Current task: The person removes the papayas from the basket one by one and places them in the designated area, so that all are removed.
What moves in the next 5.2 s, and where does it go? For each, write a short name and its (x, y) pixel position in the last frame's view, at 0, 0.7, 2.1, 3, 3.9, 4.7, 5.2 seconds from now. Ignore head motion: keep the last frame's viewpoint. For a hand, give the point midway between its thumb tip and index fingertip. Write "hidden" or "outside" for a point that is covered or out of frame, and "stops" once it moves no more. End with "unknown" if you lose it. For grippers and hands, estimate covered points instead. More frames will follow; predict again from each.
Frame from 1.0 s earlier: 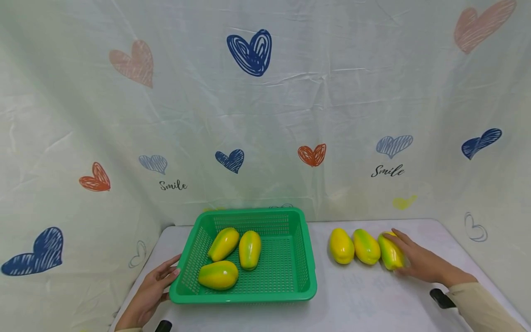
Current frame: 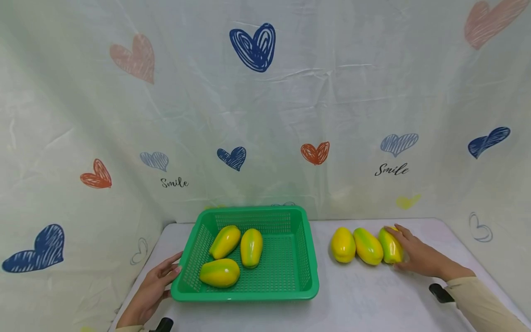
right hand: (389, 250) (392, 250) (366, 249) (314, 252) (271, 251) (251, 253) (245, 254)

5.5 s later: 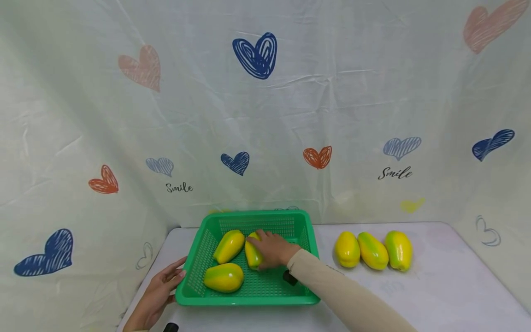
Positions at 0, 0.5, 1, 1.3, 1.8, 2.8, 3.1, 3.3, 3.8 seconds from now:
yellow-green papaya: (256, 251) (256, 251) (259, 254) (261, 258) (265, 263) (272, 271) (278, 270) (282, 264) (306, 252)
right hand: (248, 257) (248, 257) (249, 261) (252, 265) (257, 272) (265, 278) (271, 276) (274, 269) (300, 257)

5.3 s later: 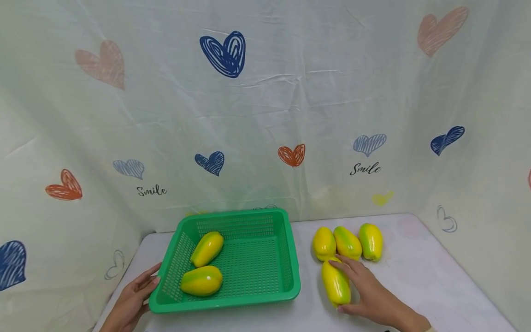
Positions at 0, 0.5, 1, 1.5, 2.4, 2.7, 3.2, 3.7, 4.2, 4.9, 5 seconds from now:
yellow-green papaya: (336, 282) (333, 280) (329, 274) (325, 275) stops
right hand: (333, 289) (331, 291) (328, 289) (327, 291) (332, 286) (318, 280) (286, 274) (255, 273) (232, 273) (208, 283) (206, 283)

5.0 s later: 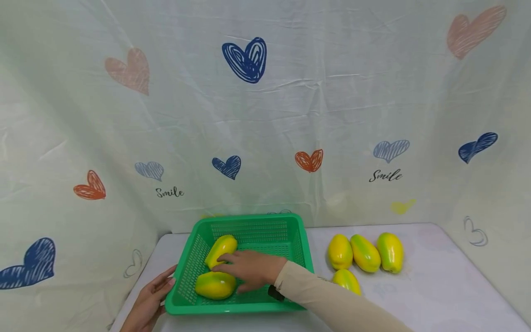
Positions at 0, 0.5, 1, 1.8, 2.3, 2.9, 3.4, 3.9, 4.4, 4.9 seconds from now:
yellow-green papaya: (216, 285) (216, 286) (216, 285) (227, 287) (237, 288) (246, 285) (263, 266) (294, 259) (333, 262) (369, 277)
right hand: (221, 287) (215, 291) (214, 296) (224, 294) (233, 295) (242, 293) (255, 273) (288, 266) (328, 269) (363, 286)

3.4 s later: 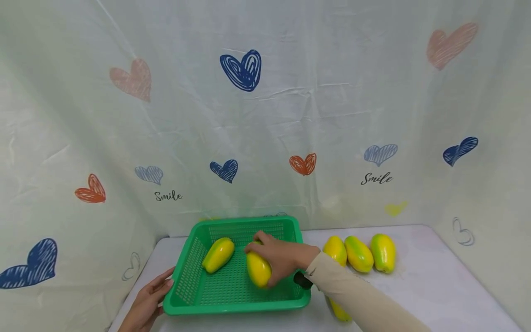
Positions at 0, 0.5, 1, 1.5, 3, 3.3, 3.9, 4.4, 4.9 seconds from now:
yellow-green papaya: (259, 267) (290, 259) (326, 260) (359, 274) (370, 290) (369, 291) (366, 292) (362, 289) (362, 289)
right hand: (251, 273) (283, 265) (321, 267) (355, 283) (370, 300) (370, 300) (368, 302) (368, 300) (359, 294)

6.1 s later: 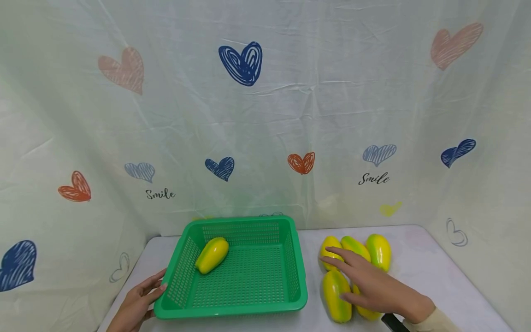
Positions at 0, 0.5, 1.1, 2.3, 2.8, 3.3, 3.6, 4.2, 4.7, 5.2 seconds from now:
yellow-green papaya: (212, 255) (212, 255) (212, 255) (212, 255) (212, 255) (210, 259) (209, 262) (212, 267) (217, 274) (235, 267)
right hand: (329, 283) (292, 274) (254, 264) (219, 259) (210, 260) (204, 265) (203, 267) (204, 275) (209, 281) (227, 270)

